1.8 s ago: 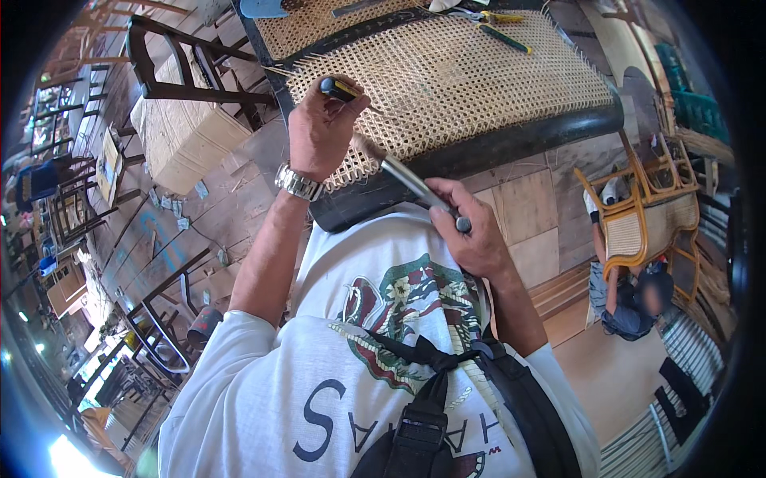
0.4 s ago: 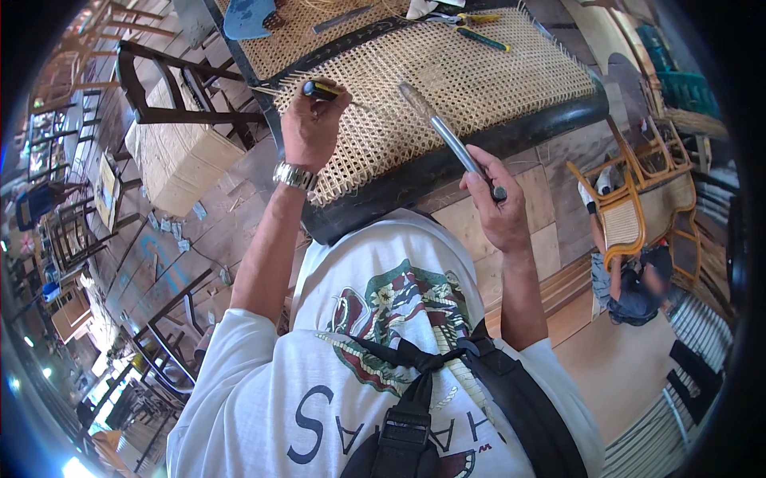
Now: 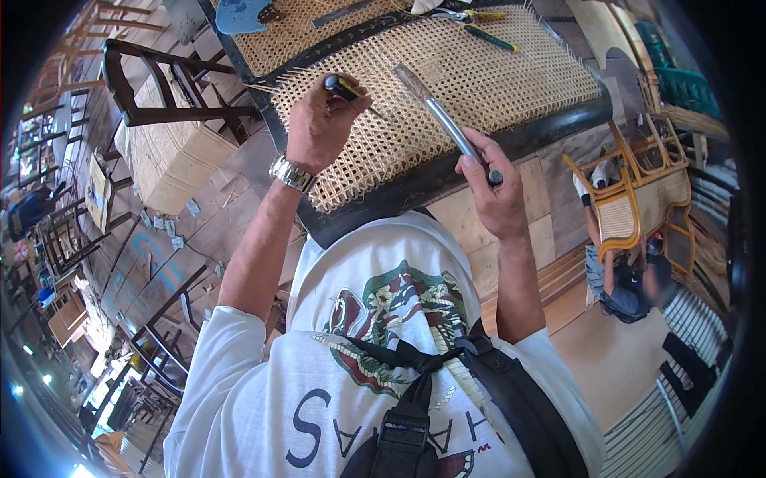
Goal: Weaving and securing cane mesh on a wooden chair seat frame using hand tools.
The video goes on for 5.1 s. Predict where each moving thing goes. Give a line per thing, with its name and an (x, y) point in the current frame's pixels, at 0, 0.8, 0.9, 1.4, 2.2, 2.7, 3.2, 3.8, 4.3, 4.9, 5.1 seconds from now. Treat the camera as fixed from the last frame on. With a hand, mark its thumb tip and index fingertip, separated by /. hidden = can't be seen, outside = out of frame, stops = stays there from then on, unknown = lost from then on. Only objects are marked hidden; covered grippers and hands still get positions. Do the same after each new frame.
hammer with metal handle: (443, 121) (458, 145) (473, 154) (441, 200) (412, 197) (401, 194) (398, 173) (387, 173) (378, 185) (431, 209) (427, 198)
awl with black and yellow handle: (351, 93) (333, 99) (342, 112) (318, 121) (329, 117) (328, 114) (333, 104) (318, 98) (317, 95) (347, 141) (355, 141)
left hand: (361, 102)/(354, 89) (355, 105)/(344, 93) (360, 118)/(350, 104) (338, 122)/(326, 110) (349, 118)/(336, 108) (347, 115)/(337, 109) (346, 105)/(335, 98) (339, 98)/(327, 92) (337, 92)/(325, 87) (366, 145)/(355, 132) (369, 144)/(359, 132)
right hand: (467, 158)/(464, 134) (479, 184)/(474, 159) (495, 194)/(491, 170) (476, 230)/(470, 204) (444, 223)/(433, 199) (428, 220)/(421, 197) (418, 199)/(415, 176) (409, 196)/(405, 175) (403, 196)/(397, 174) (465, 240)/(459, 219) (451, 235)/(445, 213)

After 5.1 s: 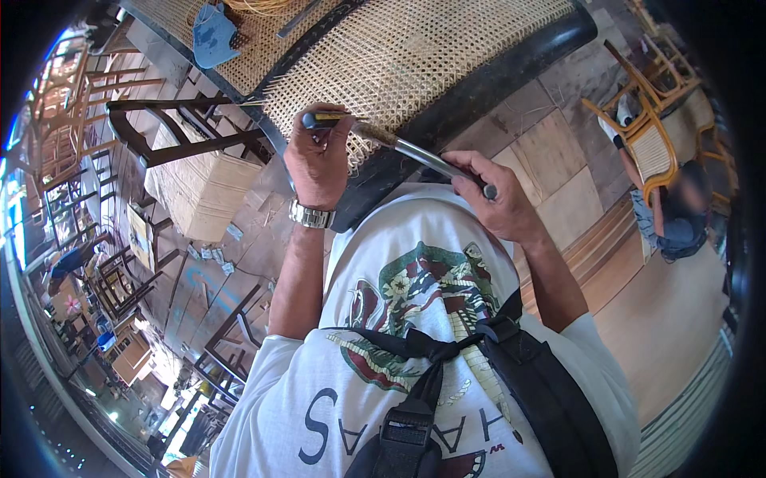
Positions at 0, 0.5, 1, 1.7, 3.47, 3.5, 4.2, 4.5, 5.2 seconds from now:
hammer with metal handle: (420, 155) (410, 185) (410, 185) (429, 130) (340, 135) (340, 134) (340, 131) (330, 135) (321, 129)
awl with black and yellow handle: (333, 121) (316, 121) (304, 130) (321, 118) (279, 74) (279, 73) (284, 75) (279, 76) (269, 74)
left hand: (347, 120)/(334, 111) (336, 119)/(324, 111) (325, 124)/(311, 118) (341, 117)/(327, 111) (296, 68)/(282, 73) (295, 69)/(281, 74) (300, 69)/(287, 73) (292, 70)/(277, 74) (284, 66)/(271, 72)
right hand: (456, 188)/(445, 167) (451, 209)/(434, 182) (457, 209)/(440, 181) (468, 168)/(458, 143) (361, 148)/(350, 132) (360, 147)/(350, 130) (356, 140)/(348, 127) (347, 140)/(340, 125) (338, 132)/(332, 117)

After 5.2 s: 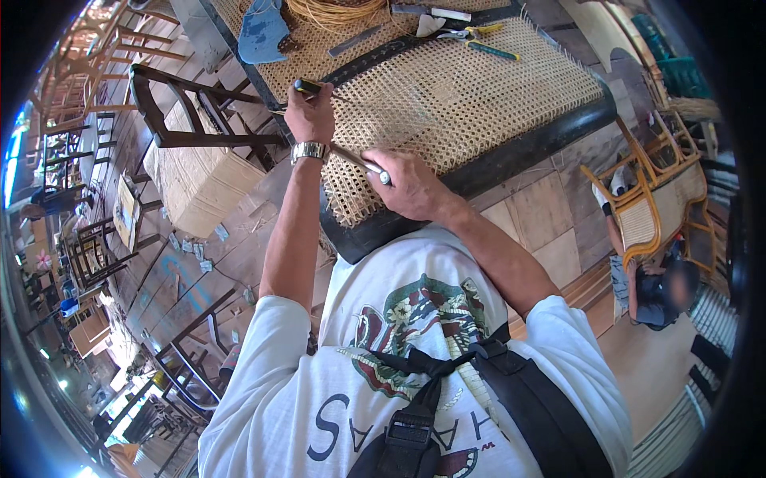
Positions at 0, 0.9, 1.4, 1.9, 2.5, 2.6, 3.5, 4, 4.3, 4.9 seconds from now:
hammer with metal handle: (357, 161) (374, 118) (398, 103) (392, 86) (491, 136) (497, 119) (366, 171) (362, 174) (360, 175) (371, 169)
awl with black and yellow handle: (312, 90) (305, 79) (333, 72) (316, 72) (248, 196) (246, 205) (318, 100) (319, 105) (314, 112) (322, 116)
left hand: (330, 85)/(315, 88) (320, 73)/(304, 79) (350, 75)/(333, 74) (335, 69)/(318, 71) (254, 183)/(247, 183) (254, 192)/(247, 192) (333, 98)/(322, 95) (333, 104)/(324, 101) (331, 112)/(321, 105) (338, 116)/(328, 110)
right hand: (372, 168)/(369, 152) (380, 143)/(383, 129) (407, 124)/(409, 111) (402, 109)/(403, 95) (512, 173)/(509, 152) (523, 158)/(520, 136) (386, 183)/(382, 160) (382, 187)/(377, 161) (382, 197)/(377, 172) (396, 184)/(391, 160)

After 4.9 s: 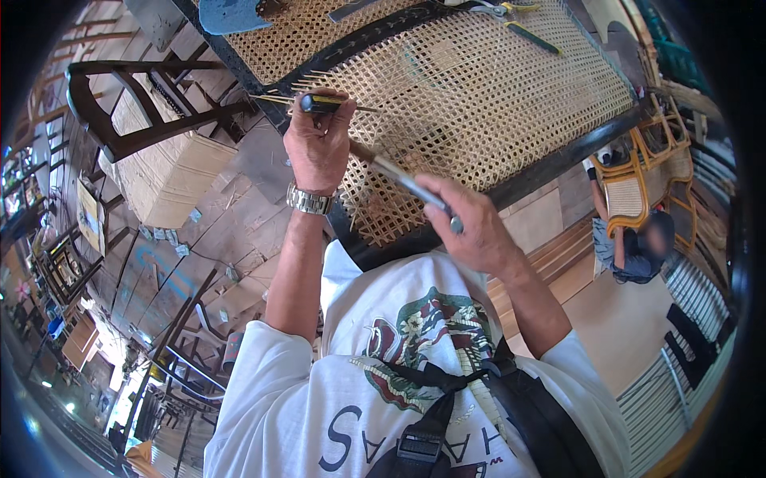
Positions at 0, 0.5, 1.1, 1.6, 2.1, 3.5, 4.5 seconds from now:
hammer with metal handle: (403, 182) (410, 152) (393, 172) (378, 161) (442, 120) (407, 225) (455, 240)
awl with black and yellow handle: (329, 104) (324, 94) (295, 80) (286, 91) (277, 93) (328, 126) (370, 174)
left hand: (350, 104)/(336, 96) (342, 91)/(327, 85) (312, 73)/(298, 70) (307, 82)/(291, 79) (297, 84)/(282, 84) (352, 124)/(335, 114) (392, 179)/(381, 164)
right hand: (434, 203)/(428, 172) (431, 195)/(425, 166) (427, 201)/(420, 173) (414, 190)/(403, 162) (462, 166)/(458, 140) (435, 253)/(429, 223) (478, 285)/(476, 258)

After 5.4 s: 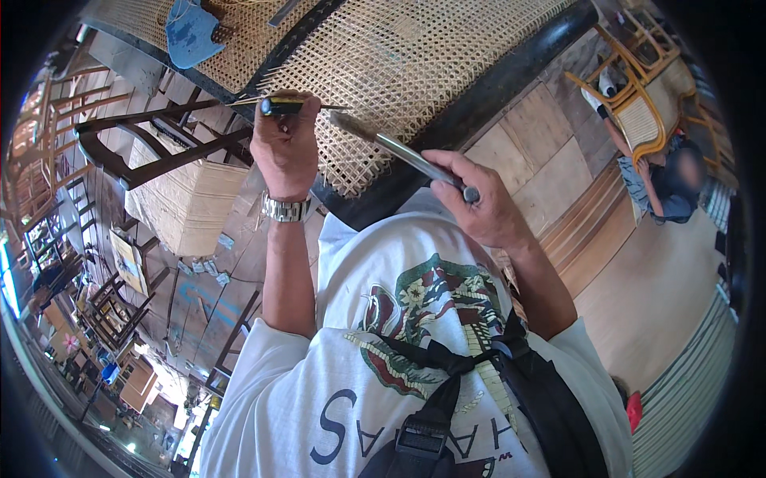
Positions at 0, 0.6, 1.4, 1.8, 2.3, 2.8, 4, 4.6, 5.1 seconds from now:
hammer with metal handle: (401, 152) (397, 199) (408, 207) (428, 205) (431, 209) (393, 170) (394, 115) (378, 138) (370, 131)
awl with black and yellow handle: (292, 108) (297, 112) (314, 116) (331, 131) (328, 135) (268, 113) (247, 114) (286, 107) (282, 99)
left hand: (316, 101)/(302, 96) (319, 107)/(305, 102) (336, 112)/(322, 107) (353, 129)/(338, 119) (352, 135)/(335, 123) (284, 103)/(271, 104) (263, 103)/(252, 104) (303, 100)/(290, 99) (298, 91)/(283, 93)
right hand: (437, 192)/(425, 164) (439, 224)/(425, 195) (450, 227)/(438, 203) (471, 228)/(462, 203) (475, 234)/(465, 208) (436, 201)/(426, 174) (431, 156)/(422, 129) (416, 176)/(404, 146) (401, 172)/(387, 144)

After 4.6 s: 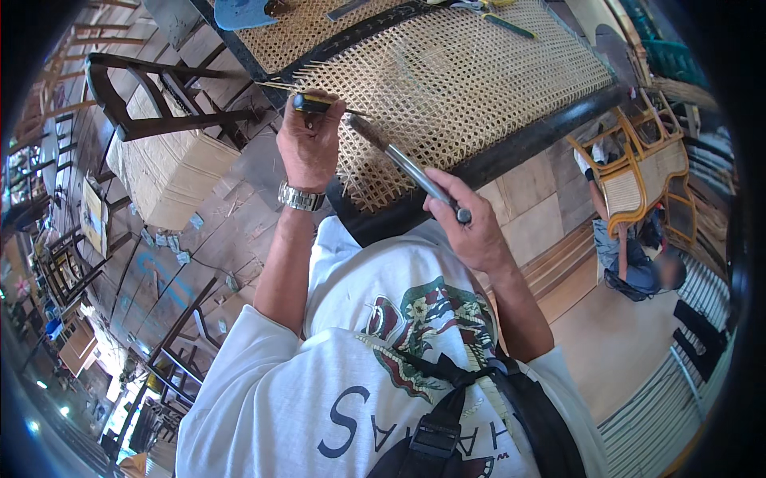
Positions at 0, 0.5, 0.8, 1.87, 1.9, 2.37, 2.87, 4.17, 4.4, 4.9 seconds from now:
hammer with metal handle: (406, 165) (400, 156) (377, 190) (373, 178) (376, 167) (378, 127) (362, 159) (368, 120) (357, 141) (368, 96)
awl with black and yellow handle: (321, 105) (319, 96) (305, 89) (307, 83) (307, 83) (301, 79) (298, 72) (301, 66) (297, 63) (289, 58)
left hand: (340, 104)/(327, 99) (338, 93)/(321, 90) (324, 86)/(308, 83) (325, 79)/(305, 79) (324, 79)/(305, 79) (320, 75)/(303, 75) (317, 67)/(298, 68) (316, 60)/(297, 65) (312, 58)/(294, 65) (302, 51)/(283, 58)
right hand: (433, 210)/(427, 179) (420, 203)/(412, 173) (408, 215)/(396, 185) (404, 183)/(392, 158) (404, 175)/(394, 151) (397, 165)/(392, 142) (385, 171)/(375, 148) (382, 145)/(380, 124) (377, 152)/(372, 131) (388, 126)/(385, 108)

